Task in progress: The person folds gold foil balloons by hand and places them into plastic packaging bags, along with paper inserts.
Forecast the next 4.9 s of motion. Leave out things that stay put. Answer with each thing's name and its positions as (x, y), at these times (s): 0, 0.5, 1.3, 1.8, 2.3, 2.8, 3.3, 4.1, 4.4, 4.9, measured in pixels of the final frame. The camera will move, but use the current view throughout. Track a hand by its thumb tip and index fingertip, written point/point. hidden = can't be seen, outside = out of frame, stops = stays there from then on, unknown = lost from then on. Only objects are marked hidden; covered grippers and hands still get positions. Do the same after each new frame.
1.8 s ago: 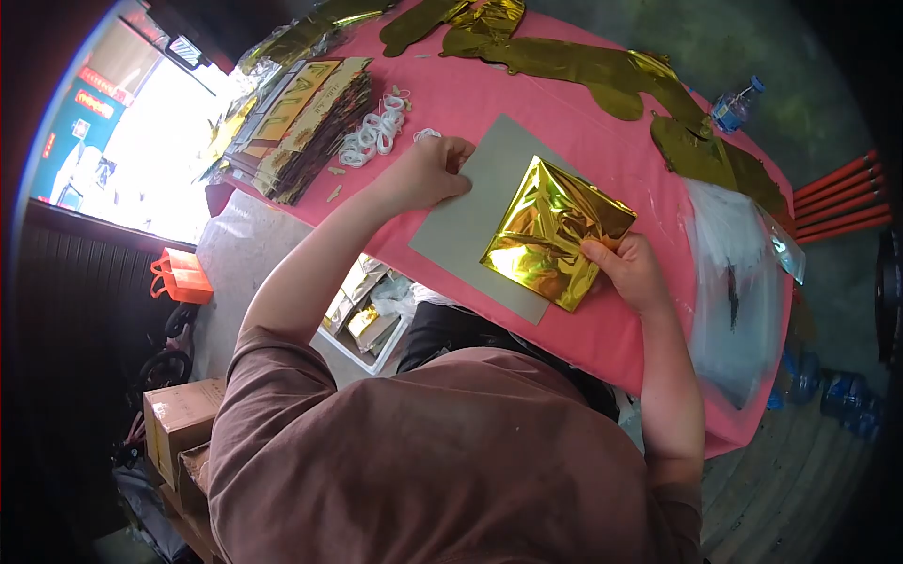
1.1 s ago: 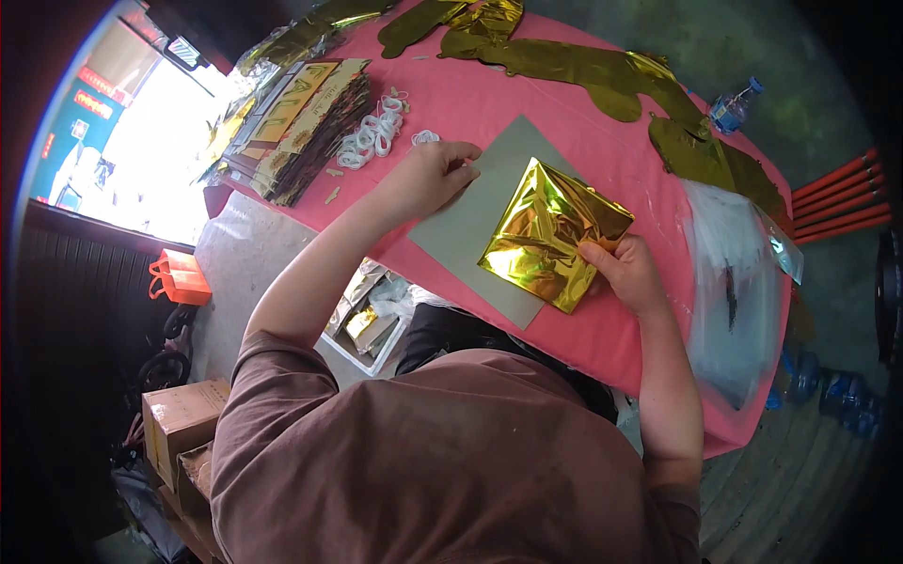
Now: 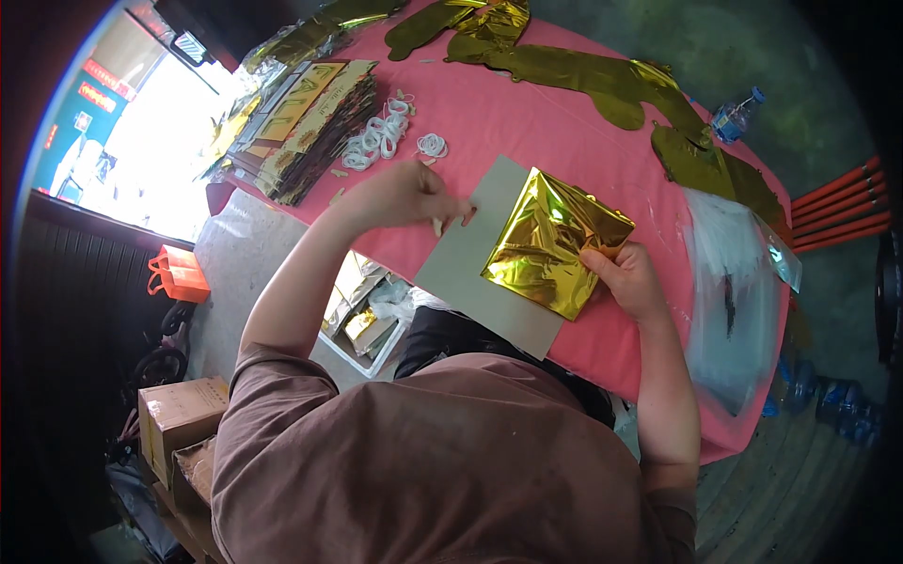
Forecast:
folded gold foil balloon: (556, 243) (566, 235) (637, 190) (587, 211) (564, 231) (563, 237) (566, 234) (568, 231) (572, 234) (581, 244)
grey cardboard insert: (502, 255) (502, 259) (520, 258) (546, 243) (555, 237) stops
small white ribbon coil: (432, 145) (434, 148) (534, 259) hidden hidden hidden hidden hidden hidden hidden
left hand: (467, 212)/(436, 221) (433, 145)/(432, 138) (489, 288)/(504, 259) (507, 243)/(513, 198) (501, 230)/(522, 206) (559, 258)/(575, 213) (560, 255)/(577, 212) (558, 259)/(582, 205) (558, 264)/(583, 205) (587, 280)/(600, 214)
right hand: (585, 255)/(575, 260) (594, 251)/(584, 253) (661, 219)/(656, 202) (620, 221)/(613, 229) (584, 229)/(583, 243) (577, 232)/(577, 243) (585, 271)/(607, 227) (568, 293)/(609, 215) (591, 287)/(616, 220) (597, 247)/(610, 213)

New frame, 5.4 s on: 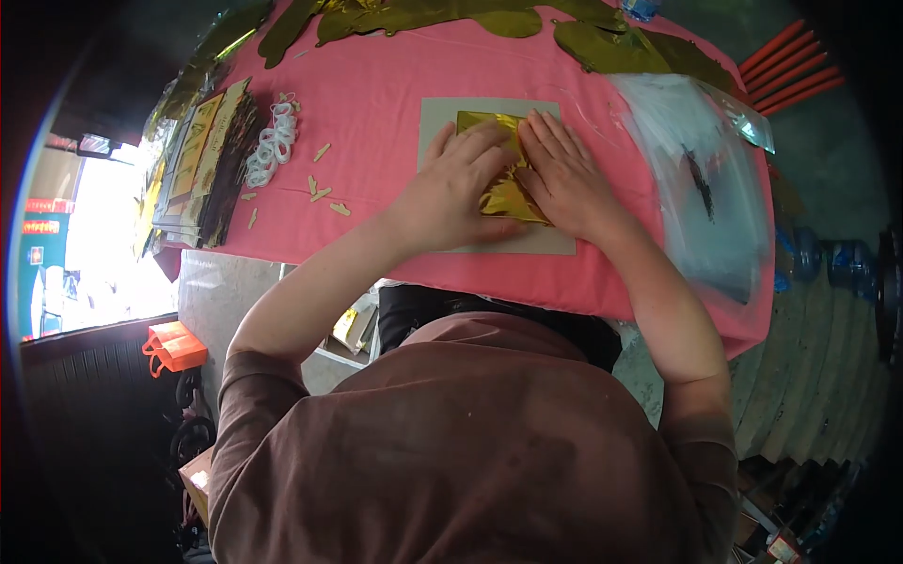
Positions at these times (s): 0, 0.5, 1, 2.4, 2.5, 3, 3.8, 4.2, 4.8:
folded gold foil balloon: (502, 166) (503, 168) (504, 168) (532, 148) (529, 147) (526, 147) (531, 153) stops
clear plastic bag with warning text: hidden hidden hidden hidden hidden (711, 211) (410, 104) (346, 161) (373, 145)
left hand: (510, 215)/(516, 152) (493, 245)/(523, 216) (468, 200)/(475, 144) (684, 250)/(700, 231) (683, 245)/(694, 226) (688, 242)/(691, 238) (351, 126)/(358, 114) (325, 210)/(319, 208) (434, 198)/(435, 167)

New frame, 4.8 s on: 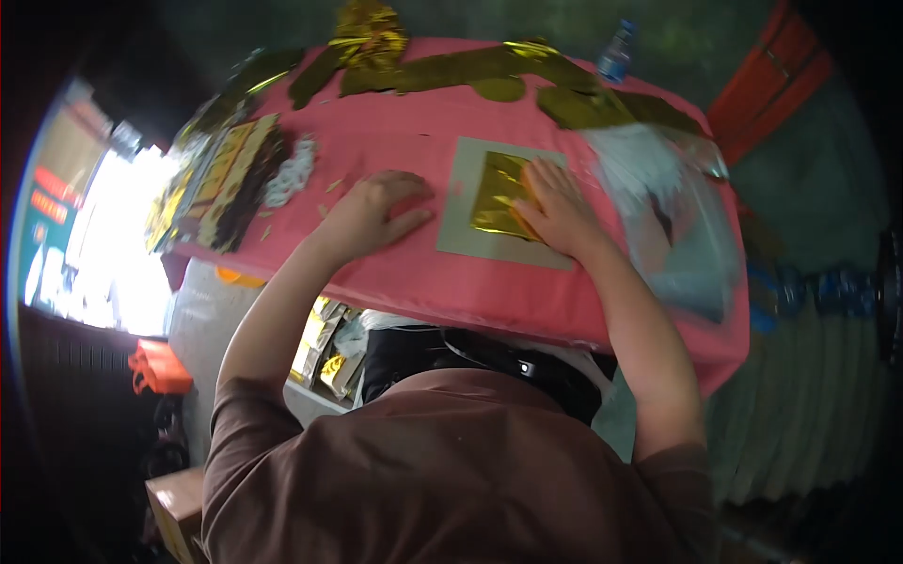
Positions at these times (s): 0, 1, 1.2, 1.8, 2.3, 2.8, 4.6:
left hand: (425, 223)/(428, 199) (626, 233)/(654, 234) (626, 236)/(636, 233) (630, 237)/(638, 236) (465, 179)/(461, 168) (457, 186)/(451, 156) (438, 171)/(434, 165)

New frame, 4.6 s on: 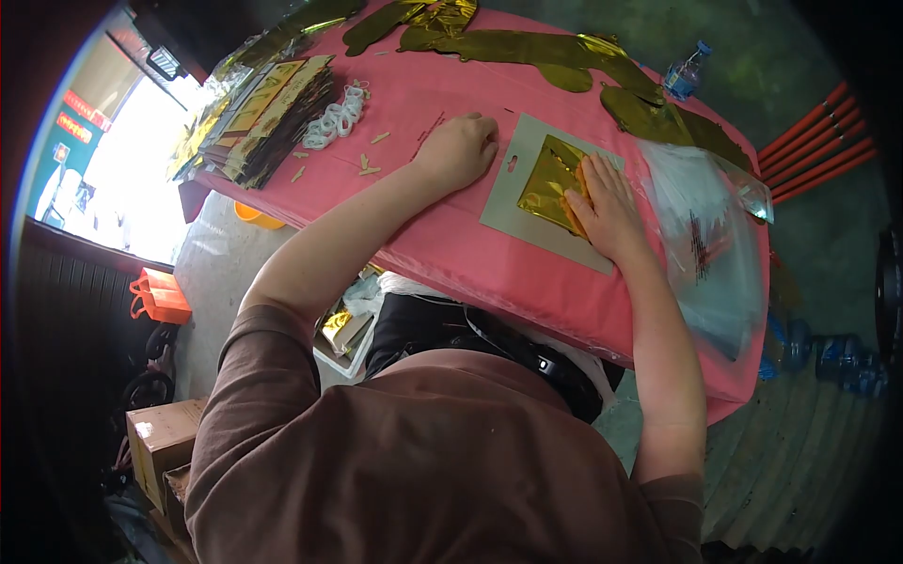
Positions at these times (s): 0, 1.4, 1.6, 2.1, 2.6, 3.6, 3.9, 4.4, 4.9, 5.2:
clear plastic bag with warning text: (442, 145) (450, 149) (454, 146) (460, 153) (472, 152) (484, 157) (483, 157) (498, 161) (510, 170) (509, 171)
left hand: (495, 144)/(491, 138) (511, 161)/(503, 155) (484, 176)/(481, 161) (503, 190)/(492, 179) (516, 175)/(511, 168) (528, 180)/(524, 171) (526, 182)/(519, 172) (544, 186)/(541, 176) (560, 200)/(556, 187) (557, 205)/(553, 189)

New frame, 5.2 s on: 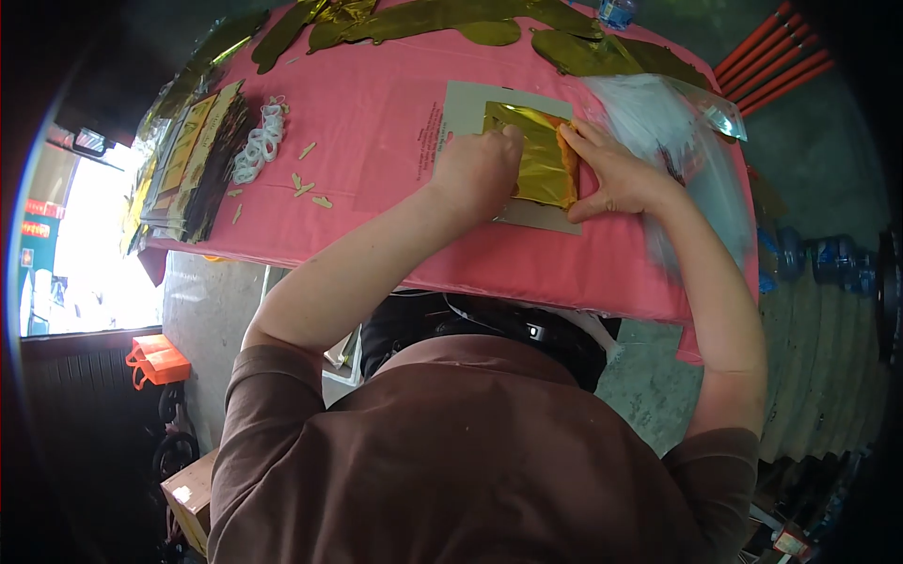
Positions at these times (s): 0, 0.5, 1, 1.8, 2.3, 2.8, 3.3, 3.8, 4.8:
folded gold foil balloon: (529, 155) (484, 147) (436, 139) (429, 161) (417, 158) (424, 154) (431, 150) (427, 150) (423, 150)
grey cardboard insert: (511, 157) (462, 152) (418, 144) (421, 161) (405, 156) (415, 152) (432, 147) (422, 148) (415, 147)
clear plastic bag with warning text: (449, 147) (440, 146) (418, 143) (423, 159) (410, 155) (417, 152) (429, 147) (422, 148) (418, 146)
left hand: (507, 170)/(498, 155) (491, 160)/(478, 151) (479, 161)/(469, 149) (476, 278)/(477, 233) (478, 287)/(478, 228) (484, 266)/(484, 227) (481, 183)/(479, 161) (475, 177)/(473, 164) (470, 167)/(470, 151)
right hand: (576, 218)/(567, 125) (526, 214)/(526, 123) (481, 202)/(489, 113) (498, 188)/(500, 159) (469, 185)/(479, 185) (491, 200)/(505, 201) (684, 179)/(689, 181) (678, 155)/(687, 162) (717, 180)/(722, 189)

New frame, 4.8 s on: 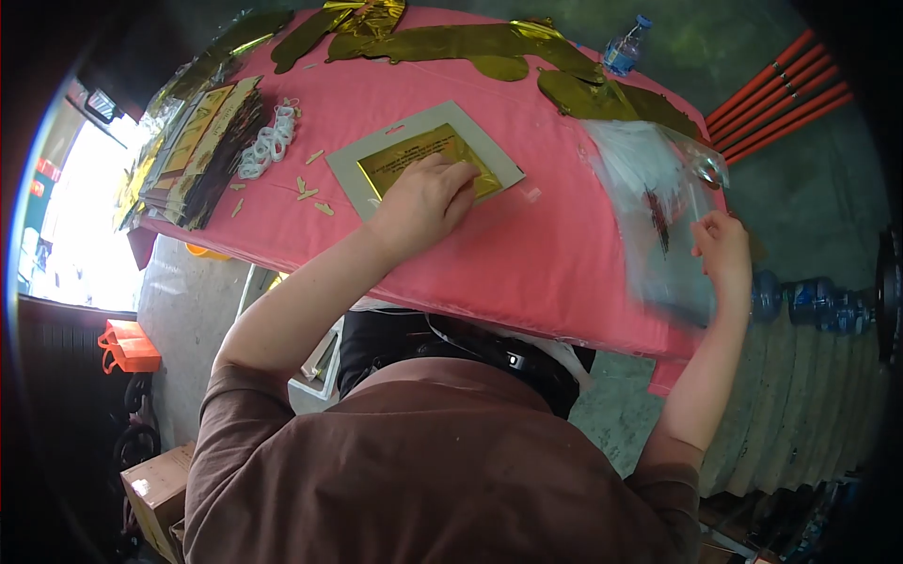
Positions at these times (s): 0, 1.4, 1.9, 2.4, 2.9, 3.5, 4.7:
left hand: (471, 193)/(472, 178) (466, 207)/(472, 191) (430, 189)/(438, 172) (426, 203)/(438, 177) stops
right hand: (698, 222)/(701, 231) (517, 196)/(526, 192) (524, 195)/(527, 189) (462, 245)/(465, 231) (442, 247)/(445, 236) (436, 252)/(441, 244) (556, 208)/(568, 207)

